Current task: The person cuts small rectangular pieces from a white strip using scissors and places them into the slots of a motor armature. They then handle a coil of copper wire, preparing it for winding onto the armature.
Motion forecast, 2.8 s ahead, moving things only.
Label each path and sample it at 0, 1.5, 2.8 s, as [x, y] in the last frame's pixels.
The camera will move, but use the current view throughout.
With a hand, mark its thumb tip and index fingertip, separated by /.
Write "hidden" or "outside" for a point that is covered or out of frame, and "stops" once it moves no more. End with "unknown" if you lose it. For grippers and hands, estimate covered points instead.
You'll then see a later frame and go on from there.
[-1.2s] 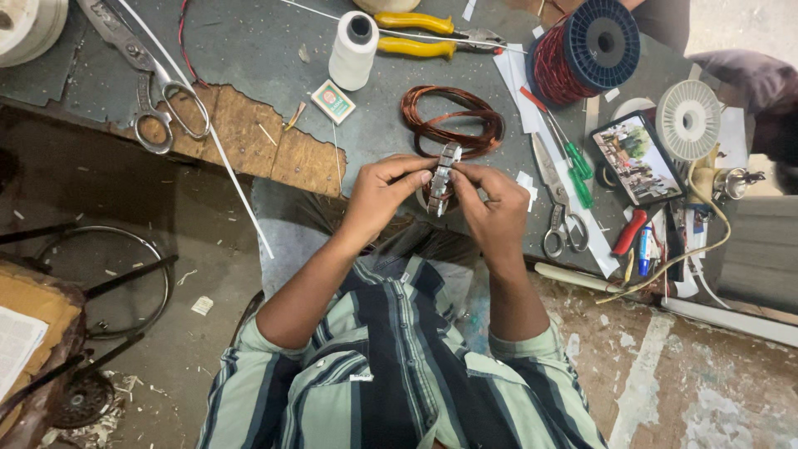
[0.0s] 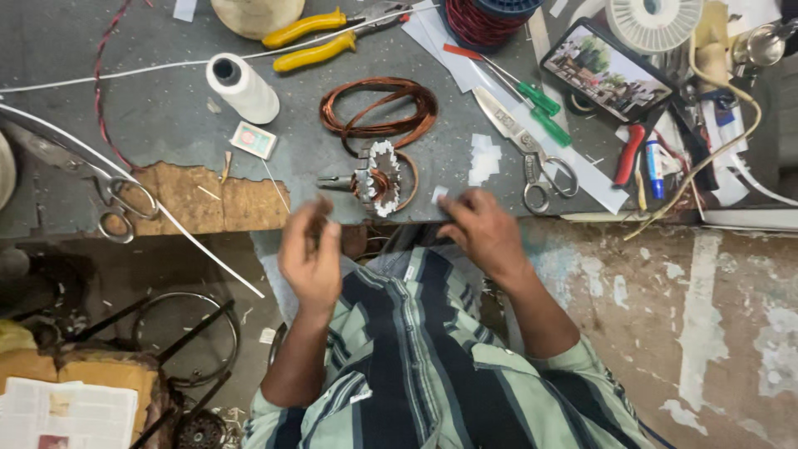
metal motor armature with copper windings: [378, 180] [355, 179] [369, 181]
left hand: [333, 222]/[319, 199] [336, 215]/[332, 198] [346, 195]/[332, 175]
right hand: [444, 225]/[448, 199] [366, 207]/[361, 197] [376, 192]/[379, 166]

